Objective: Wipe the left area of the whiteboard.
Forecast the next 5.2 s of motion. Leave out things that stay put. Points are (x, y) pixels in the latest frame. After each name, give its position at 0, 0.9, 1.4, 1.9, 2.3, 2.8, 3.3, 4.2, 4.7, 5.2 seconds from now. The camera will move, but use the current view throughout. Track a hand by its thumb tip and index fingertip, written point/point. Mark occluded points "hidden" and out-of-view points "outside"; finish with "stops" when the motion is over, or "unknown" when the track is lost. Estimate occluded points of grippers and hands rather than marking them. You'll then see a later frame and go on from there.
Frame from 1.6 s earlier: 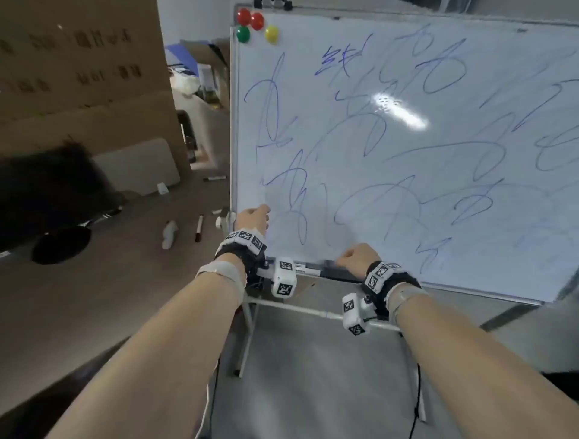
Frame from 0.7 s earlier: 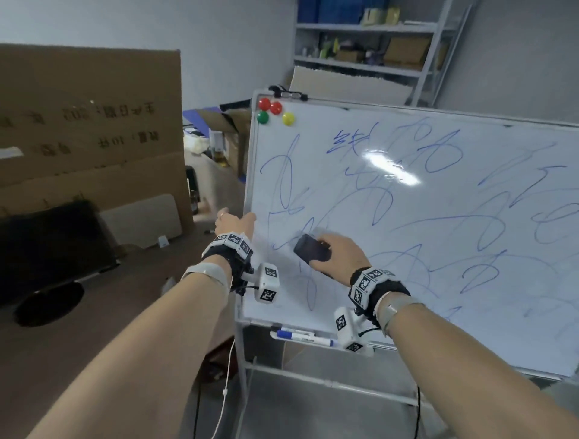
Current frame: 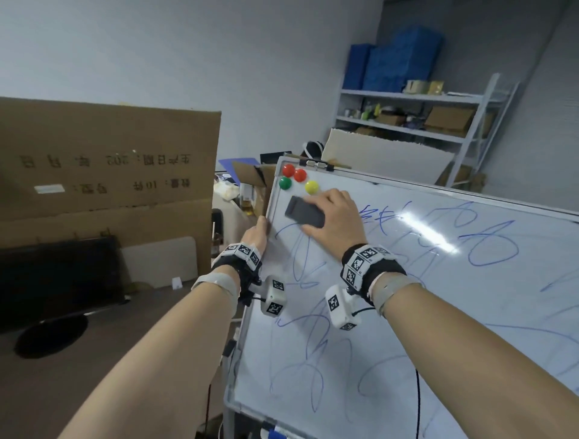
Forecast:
dark gray whiteboard eraser: (306, 213) (301, 214) (322, 227) (290, 270) (271, 311) (274, 308) (276, 369) (295, 353) (291, 342) (304, 299)
left hand: (260, 216)/(262, 233) (248, 217)/(270, 247) (253, 243)/(259, 261) (250, 268)/(256, 285) (245, 293)/(248, 307) (242, 312)/(244, 325) (247, 318)/(245, 322) (235, 334)/(238, 333) (243, 335)/(242, 339) (239, 333)/(234, 333)
right hand: (302, 228)/(307, 200) (296, 231)/(307, 205) (313, 242)/(330, 221) (285, 289)/(295, 264) (268, 330)/(276, 303) (269, 325)/(282, 300) (274, 393)/(278, 362) (297, 375)/(301, 345) (291, 363)/(296, 335) (303, 315)/(311, 290)

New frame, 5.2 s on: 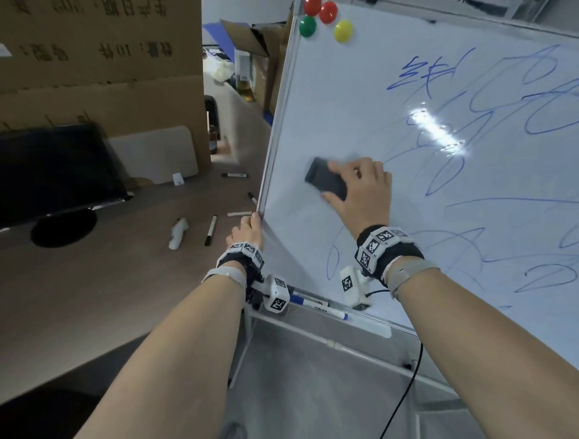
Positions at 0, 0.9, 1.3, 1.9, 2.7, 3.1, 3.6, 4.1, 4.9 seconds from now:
dark gray whiteboard eraser: (327, 179) (349, 227) (336, 234) (364, 218) (381, 231) (360, 283) (399, 232) (361, 298) (410, 260)
left hand: (255, 217)/(249, 219) (262, 225)/(255, 221) (262, 219)/(256, 218) (269, 227)/(257, 220) (299, 265)/(255, 264) (308, 312)/(301, 301) (310, 314)/(303, 306) (301, 309)/(294, 302) (327, 304)/(301, 292)
right hand: (325, 196)/(335, 169) (348, 247)/(354, 218) (339, 253)/(342, 226) (367, 237)/(371, 210) (381, 249)/(389, 217) (368, 303)/(366, 279) (398, 246)/(411, 224) (365, 317)/(367, 295) (410, 278)/(426, 258)

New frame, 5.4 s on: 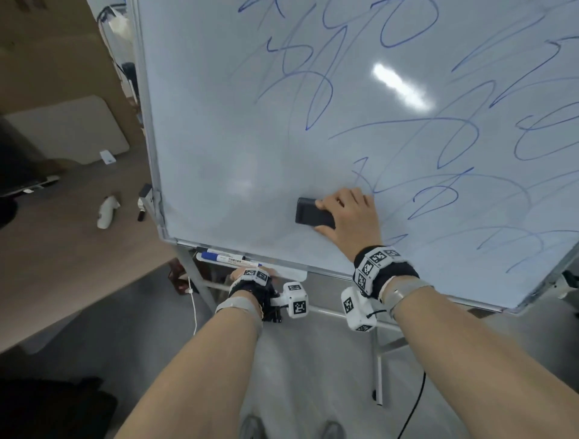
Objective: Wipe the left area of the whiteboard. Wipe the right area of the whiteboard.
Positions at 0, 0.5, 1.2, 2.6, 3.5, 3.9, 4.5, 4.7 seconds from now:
dark gray whiteboard eraser: (316, 214) (339, 194) (336, 230) (420, 184) (344, 229) (379, 268) (373, 276) (401, 266)
left hand: (279, 283)/(263, 276) (286, 286)/(275, 280) (304, 291)/(289, 288) (326, 300)/(318, 294) (307, 265)/(328, 275) (313, 269)/(328, 276) (320, 268)/(340, 270) (327, 267)/(349, 266)
right hand: (317, 229)/(324, 205) (339, 211)/(352, 189) (341, 248)/(345, 224) (417, 201)/(433, 178) (349, 251)/(350, 226) (390, 287)/(383, 262) (379, 293)/(378, 274) (405, 286)/(409, 263)

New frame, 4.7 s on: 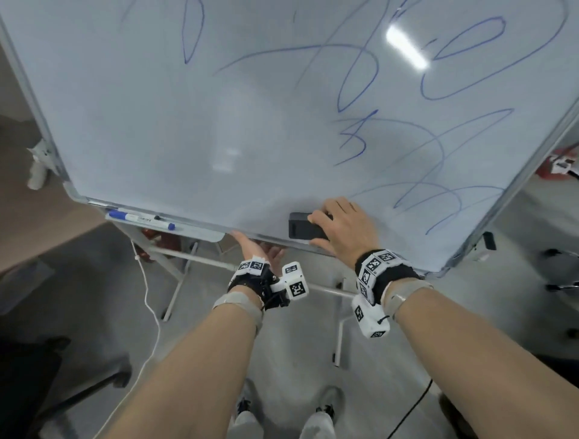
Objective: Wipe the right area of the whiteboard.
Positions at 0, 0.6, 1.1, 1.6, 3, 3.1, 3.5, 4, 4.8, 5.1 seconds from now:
dark gray whiteboard eraser: (309, 226) (310, 220) (346, 131) (415, 129) (478, 136) (433, 179) (474, 149) (500, 172) (475, 183) (365, 232)
left hand: (234, 227)/(268, 228) (248, 222)/(271, 229) (256, 225)/(267, 234) (276, 220)/(286, 249) (317, 227)/(312, 256) (325, 227)/(319, 253) (329, 230)/(321, 257) (329, 241)/(325, 259) (323, 240)/(321, 253) (307, 239)/(325, 246)
right hand: (314, 247)/(317, 223) (315, 242)/(318, 218) (345, 149)/(359, 119) (413, 146)/(434, 115) (472, 156)/(497, 123) (432, 198)/(444, 166) (466, 169)/(491, 139) (492, 192)/(519, 166) (468, 203)/(493, 181) (368, 254)/(374, 228)

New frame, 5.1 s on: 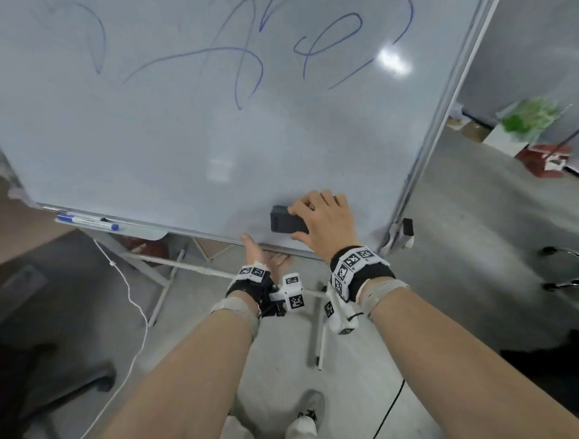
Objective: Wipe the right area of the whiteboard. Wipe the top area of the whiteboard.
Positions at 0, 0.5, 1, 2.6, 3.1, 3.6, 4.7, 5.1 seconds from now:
dark gray whiteboard eraser: (290, 220) (408, 163) (422, 145) (404, 149) (302, 88) (200, 106) (51, 69) outside
left hand: (244, 230)/(271, 239) (267, 229)/(289, 236) (271, 229)/(288, 239) unknown
right hand: (295, 241)/(298, 215) (408, 185)/(428, 158) (406, 167)/(439, 151) (387, 160)/(421, 154) (287, 104)/(324, 91) (188, 124)/(217, 112) (59, 91)/(63, 61) (2, 60)/(1, 23)

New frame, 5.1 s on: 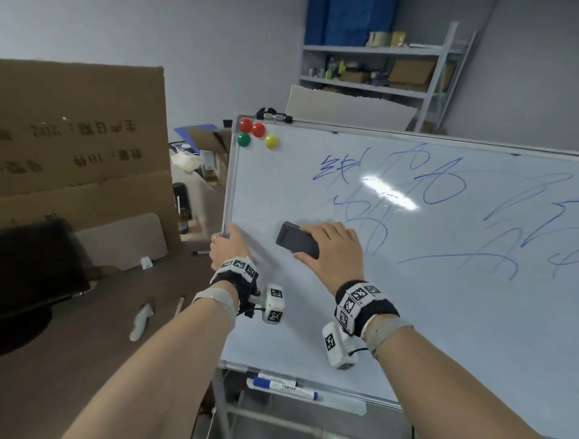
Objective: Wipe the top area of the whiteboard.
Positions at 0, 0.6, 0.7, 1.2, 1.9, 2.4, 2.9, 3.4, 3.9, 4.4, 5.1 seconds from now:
dark gray whiteboard eraser: (298, 240) (313, 176) (296, 190) (309, 168) (292, 193) (346, 192) (395, 196) (416, 179) (381, 244) (352, 277) (456, 171)
left hand: (230, 228)/(227, 236) (226, 175)/(230, 193) (226, 174)/(230, 192) (225, 179)/(230, 195) (229, 180)/(230, 194) (229, 178)/(227, 194) (236, 183)/(228, 196) (236, 183)/(225, 196) (274, 209)/(236, 207) (277, 219)/(241, 210) (346, 154)/(333, 122)
right hand: (297, 256)/(305, 231) (310, 189)/(325, 169) (295, 205)/(307, 182) (303, 180)/(322, 165) (288, 207)/(301, 185) (338, 205)/(356, 190) (383, 210)/(405, 198) (402, 191)/(427, 178) (380, 259)/(387, 235) (354, 295)/(356, 270) (444, 183)/(469, 176)

